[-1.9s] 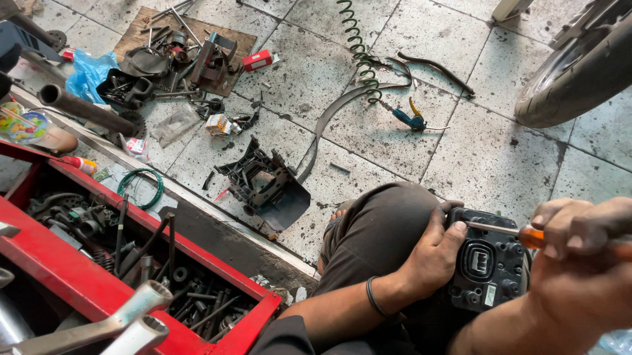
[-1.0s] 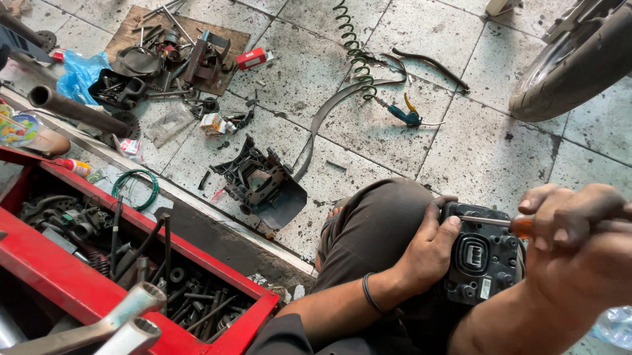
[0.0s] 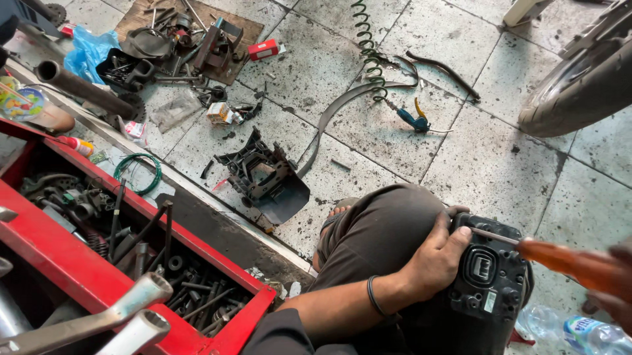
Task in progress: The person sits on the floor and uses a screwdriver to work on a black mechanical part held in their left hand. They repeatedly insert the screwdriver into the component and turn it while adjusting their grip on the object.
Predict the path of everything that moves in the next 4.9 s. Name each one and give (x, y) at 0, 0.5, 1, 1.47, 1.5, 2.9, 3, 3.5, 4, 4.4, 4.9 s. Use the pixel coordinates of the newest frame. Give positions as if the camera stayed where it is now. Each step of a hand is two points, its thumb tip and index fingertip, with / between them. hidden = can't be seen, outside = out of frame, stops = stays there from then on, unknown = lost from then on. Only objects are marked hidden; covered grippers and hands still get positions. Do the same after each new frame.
black plastic instrument housing: (488, 267) (486, 272) (488, 273) (487, 277) (487, 276) (493, 256) (496, 255) (495, 255) (498, 257) stops
orange-handled screwdriver: (538, 252) (544, 242) (542, 240) (537, 247) (535, 246) outside outside outside outside outside outside
left hand: (465, 229)/(468, 215) (464, 232)/(469, 217) (465, 233)/(470, 217) (466, 237)/(472, 222) (466, 236)/(472, 222) (482, 234)/(478, 203) (484, 234)/(478, 202) (482, 238)/(473, 204) (484, 238)/(477, 205) stops
right hand: (591, 283)/(581, 244) (578, 253)/(589, 251) (570, 249)/(605, 219) (562, 252)/(608, 273) (564, 258)/(600, 254) outside outside outside outside outside outside

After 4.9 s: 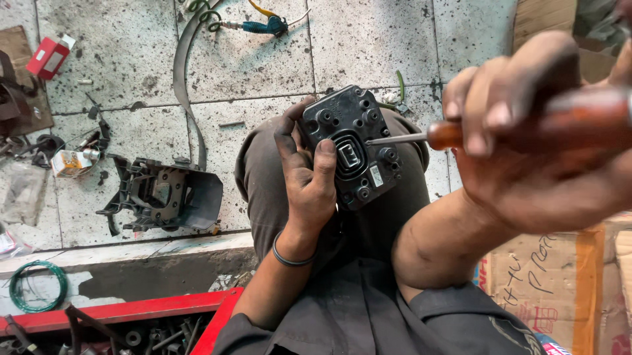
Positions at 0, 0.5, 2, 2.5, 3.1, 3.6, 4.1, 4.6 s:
black plastic instrument housing: (352, 148) (351, 147) (341, 151) (341, 150) (342, 150) (347, 148) (354, 146) (362, 140)
orange-handled screwdriver: (446, 135) (452, 139) (446, 120) (437, 117) (439, 118) (436, 123) (450, 111) (518, 110)
right hand: (579, 140)/(587, 81) (570, 152)/(577, 72) (540, 66)/(529, 94) (517, 96)/(510, 102) (487, 85)/(500, 68) (612, 74)/(591, 22) (617, 95)/(546, 50) outside/(511, 95)

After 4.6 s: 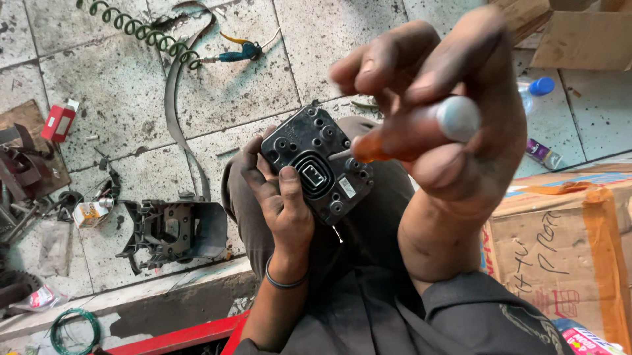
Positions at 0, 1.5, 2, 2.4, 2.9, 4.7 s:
black plastic instrument housing: (318, 164) (306, 172) (308, 169) (305, 168) (314, 172) (336, 197)
orange-handled screwdriver: (377, 145) (370, 159) (365, 156) (355, 150) (375, 161) (530, 209)
left hand: (284, 170)/(260, 142) (283, 170)/(258, 139) (281, 166)/(258, 136) (278, 169)/(256, 139) (281, 174)/(255, 143) (337, 189)/(313, 173)
right hand: (448, 137)/(385, 125) (427, 178)/(432, 125) (401, 171)/(439, 123) (371, 172)/(420, 120) (397, 187)/(432, 119) outside/(608, 239)

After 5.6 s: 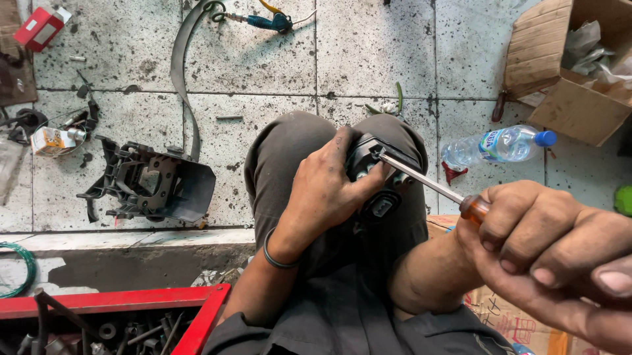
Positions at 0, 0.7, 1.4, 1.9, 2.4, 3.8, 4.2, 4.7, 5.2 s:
black plastic instrument housing: (379, 177) (383, 174) (375, 147) (227, 155) (246, 175) stops
orange-handled screwdriver: (474, 208) (431, 192) (376, 174) (357, 168) (354, 182) (360, 194) (358, 194) (361, 199) (356, 194)
left hand: (387, 168)/(360, 150) (387, 157)/(354, 150) (371, 130)/(343, 119) (251, 155)/(205, 145) (268, 179)/(225, 161) (271, 181)/(225, 157) (268, 181)/(223, 152) (268, 180)/(228, 158) (265, 179)/(230, 162)
right hand: (604, 316)/(592, 291) (499, 294)/(512, 227) unknown

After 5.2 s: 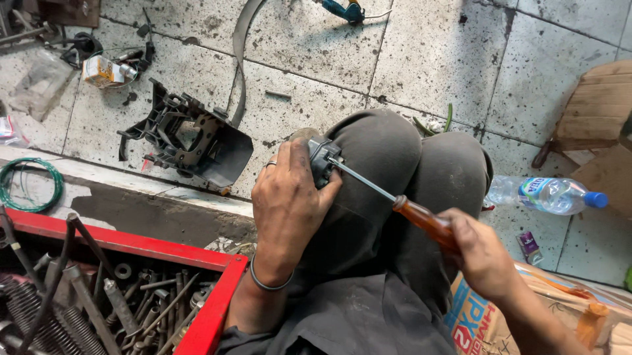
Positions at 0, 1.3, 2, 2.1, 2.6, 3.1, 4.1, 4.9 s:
black plastic instrument housing: (322, 162) (324, 162) (325, 161) (326, 160) (327, 161) (326, 160) (313, 179) (314, 179)
orange-handled screwdriver: (407, 208) (411, 204) (405, 203) (408, 202) (413, 200) (411, 202) (390, 227) (390, 228)
left hand: (335, 171)/(308, 147) (339, 172)/(311, 140) (339, 171)/(311, 142) (339, 171)/(313, 142) (342, 173)/(314, 140) (343, 172)/(314, 139) (303, 156)/(313, 127) (306, 156)/(310, 127)
right hand: (452, 223)/(438, 235) (444, 242)/(453, 213) (454, 206)/(435, 235) (451, 217)/(437, 226) (457, 214)/(443, 227) (436, 219)/(431, 224) (416, 246)/(415, 232) (416, 256)/(431, 228)

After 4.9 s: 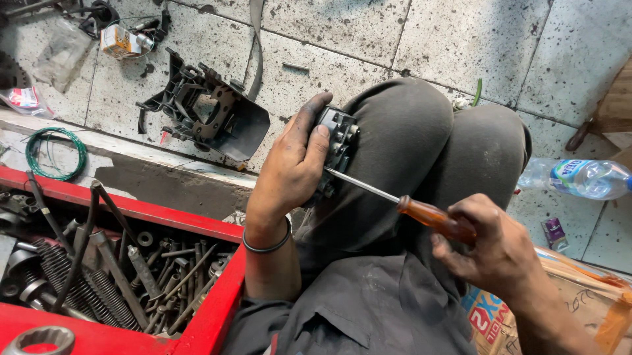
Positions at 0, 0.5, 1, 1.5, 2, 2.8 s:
orange-handled screwdriver: (410, 207) (416, 203) (421, 194) (423, 195) stops
left hand: (323, 128)/(328, 97) (324, 129)/(327, 98) (315, 128)/(322, 103) (310, 120)/(334, 98) stops
right hand: (436, 238)/(454, 208) (463, 235)/(472, 208) (477, 206)/(472, 205) (481, 211)/(470, 206) (482, 204)/(463, 212) (475, 214)/(462, 218)

